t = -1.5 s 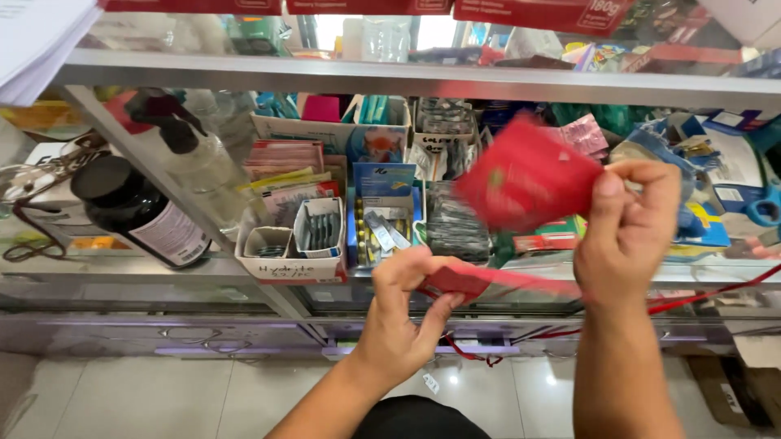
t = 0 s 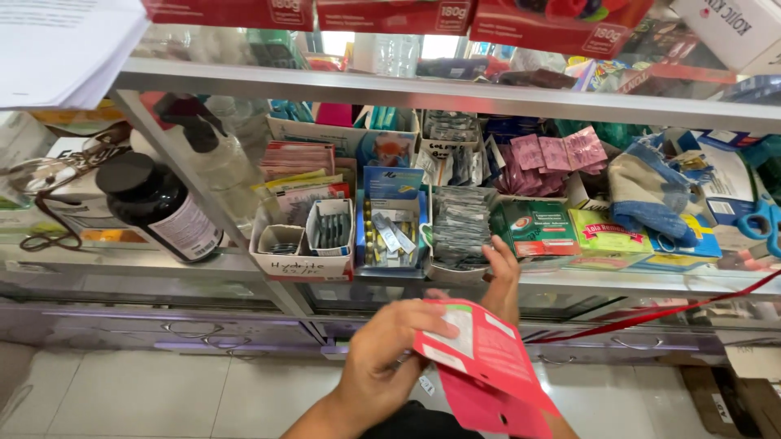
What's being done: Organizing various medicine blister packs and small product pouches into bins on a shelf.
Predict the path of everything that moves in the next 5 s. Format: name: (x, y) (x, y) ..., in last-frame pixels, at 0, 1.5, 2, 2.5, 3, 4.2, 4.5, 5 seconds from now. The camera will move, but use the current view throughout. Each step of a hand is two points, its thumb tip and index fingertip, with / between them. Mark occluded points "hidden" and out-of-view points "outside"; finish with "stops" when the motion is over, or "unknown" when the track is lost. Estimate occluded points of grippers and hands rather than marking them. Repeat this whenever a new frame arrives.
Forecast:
red collagen pouch: (483, 348) (509, 335) (515, 348) (524, 334) (522, 315) (500, 319) (508, 321) (512, 322)
red collagen pouch: (491, 406) (508, 382) (513, 381) (513, 356) (513, 335) (495, 338) (502, 339) (507, 341)
silver foil blister pack: hidden (513, 202) (504, 219) (488, 238) (481, 250) (501, 241) (510, 242) (512, 239)
left hand: (425, 350)/(445, 338) (450, 340)/(461, 337) (466, 346)/(472, 343) (463, 329)/(475, 327) (469, 319)/(479, 313) (458, 323)/(463, 318) (462, 322)/(469, 317) (467, 321)/(474, 315)
right hand: (431, 291)/(490, 250) (503, 202)/(505, 193) (531, 234)/(545, 226) (509, 248)/(522, 234) (504, 248)/(499, 233) (527, 244)/(529, 230) (539, 244)/(544, 232) (511, 258)/(533, 188)

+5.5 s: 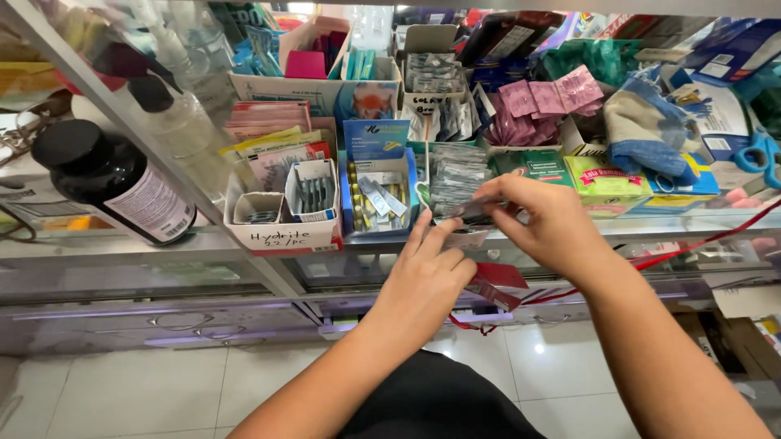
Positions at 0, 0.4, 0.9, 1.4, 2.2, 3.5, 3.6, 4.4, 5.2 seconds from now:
red collagen pouch: (500, 276) (502, 275) (495, 257) (488, 260) (489, 264) (477, 240) (478, 243) (483, 249) (486, 218)
red collagen pouch: (493, 295) (500, 297) (494, 280) (486, 278) (488, 281) hidden hidden hidden hidden
silver foil blister pack: (476, 209) (462, 205) (453, 211) (448, 205) hidden hidden hidden hidden hidden
left hand: (456, 278)/(462, 274) (455, 277)/(465, 269) (451, 261)/(457, 252) (447, 265)/(450, 256) (445, 271)/(453, 261) (441, 245)/(445, 232) (440, 244)/(444, 232) (440, 249)/(446, 239) (453, 228)/(439, 224)
right hand: (490, 210)/(479, 193) (478, 204)/(477, 194) (463, 205)/(461, 197) (464, 201)/(471, 197) (475, 199)/(463, 193) (465, 204)/(447, 195) (463, 204)/(456, 199) (469, 206)/(469, 205) (576, 203)/(565, 213)

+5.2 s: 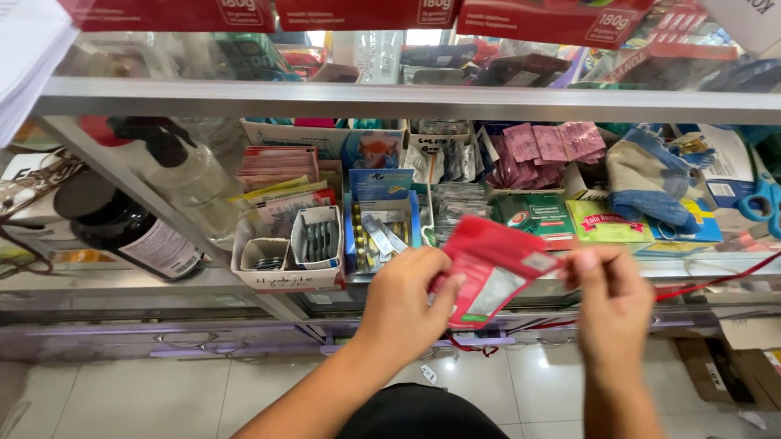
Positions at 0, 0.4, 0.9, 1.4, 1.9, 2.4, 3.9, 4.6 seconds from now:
red collagen pouch: (493, 268) (489, 269) (493, 280) (491, 265) (540, 263) (540, 204) (610, 227) (499, 189)
red collagen pouch: hidden hidden hidden hidden (519, 197) (534, 269) (483, 209) (451, 134)
left hand: (459, 280)/(445, 276) (464, 269)/(452, 269) (479, 317)/(474, 281) (501, 332)/(481, 267) (495, 298)/(458, 222) (500, 283)/(483, 237) (455, 224)/(473, 212) (480, 218)/(460, 171)
right hand: (584, 254)/(573, 262) (502, 305)/(507, 283) (515, 306)/(512, 302) (458, 347)/(508, 283) (536, 315)/(551, 273) (559, 295)/(532, 261) (624, 287)/(616, 246) (512, 237)/(530, 183)

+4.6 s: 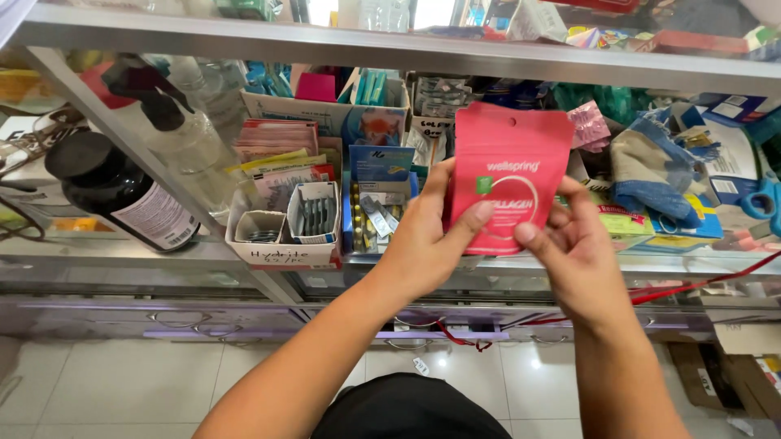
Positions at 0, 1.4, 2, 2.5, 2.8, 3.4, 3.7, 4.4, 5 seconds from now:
red collagen pouch: (510, 180) (564, 203) (552, 190) (476, 193) stops
red collagen pouch: (464, 122) (498, 210) (486, 206) (477, 228) (473, 239) (463, 243) stops
green box of foil blister packs: hidden (455, 231) (450, 210) (462, 254) (457, 258) stops
blue box of capsule blisters: (381, 211) (381, 211) (381, 211) (381, 211) (381, 211) (381, 211) (381, 211) (374, 224) (359, 232)
left hand: (490, 209)/(471, 160) (497, 294)/(483, 257) (480, 254)/(454, 222) (480, 263)/(429, 221) (465, 251)/(436, 213) (365, 240)/(361, 231) (361, 243)/(356, 227) (345, 283)/(345, 256) (332, 298)/(335, 265)
right hand: (520, 231)/(542, 177) (545, 250)/(579, 218) (538, 234)/(573, 202) (502, 217)/(519, 183) (495, 207)/(521, 172) (493, 222)/(500, 188) (420, 245)/(417, 232) (386, 245)/(385, 246) (385, 278)/(384, 275)

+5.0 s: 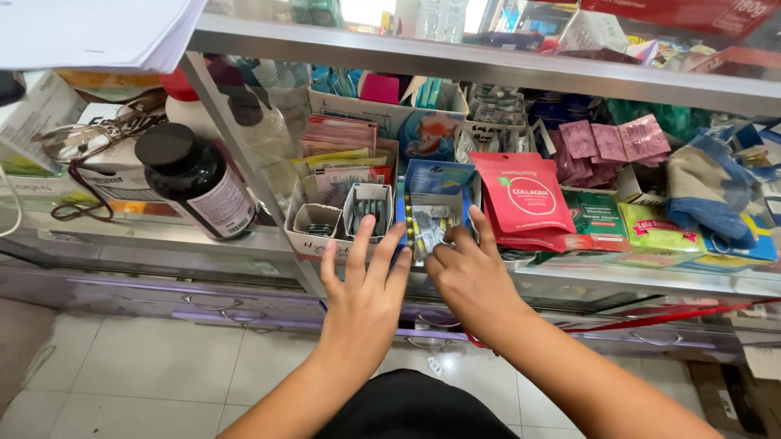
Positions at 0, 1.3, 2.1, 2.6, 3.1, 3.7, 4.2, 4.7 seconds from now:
small cut silver blister pieces: (428, 232) hidden (424, 231) hidden hidden hidden (418, 301) (417, 320)
left hand: (397, 284)/(402, 252) (392, 270)/(403, 242) (410, 287)/(405, 266) (410, 301)/(405, 286) (411, 296)/(408, 287) (420, 285)/(424, 265) (399, 284)/(429, 261) (407, 293)/(421, 283)
right hand: (443, 269)/(440, 266) (421, 263)/(421, 232) (442, 251)/(443, 244) (429, 248)/(430, 236) (418, 246)/(419, 227) (439, 228)/(429, 208) (423, 312)/(404, 282) (425, 329)/(398, 256)

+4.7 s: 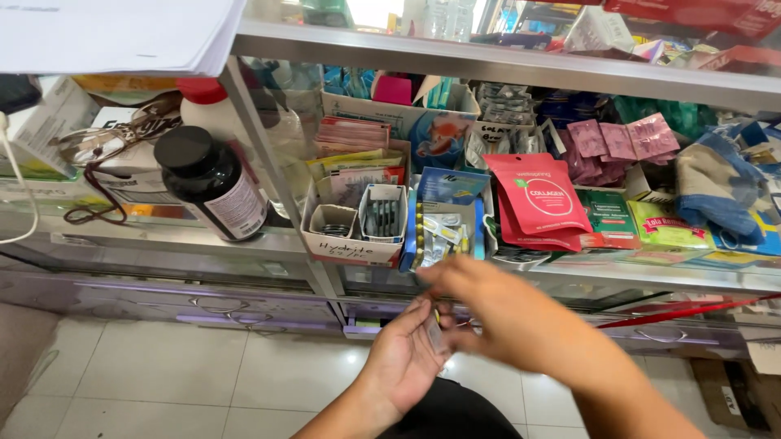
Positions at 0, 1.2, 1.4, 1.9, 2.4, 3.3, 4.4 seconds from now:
small cut silver blister pieces: (436, 332) (436, 328) (436, 328) (438, 328) (444, 323) (454, 338) (444, 333)
yellow capsule blister piece: hidden hidden hidden hidden hidden (460, 323) (502, 312)
left hand: (423, 304)/(437, 294) (436, 306)/(436, 277) (436, 306)/(438, 278) (438, 303)/(439, 275) (446, 297)/(449, 266) (441, 288)/(461, 284) (441, 306)/(443, 288)
right hand: (448, 343)/(419, 269) (440, 276)/(433, 228) (432, 254)/(433, 223) (438, 237)/(441, 225) (460, 251)/(453, 219) (484, 343)/(458, 297) (505, 329)/(514, 304)

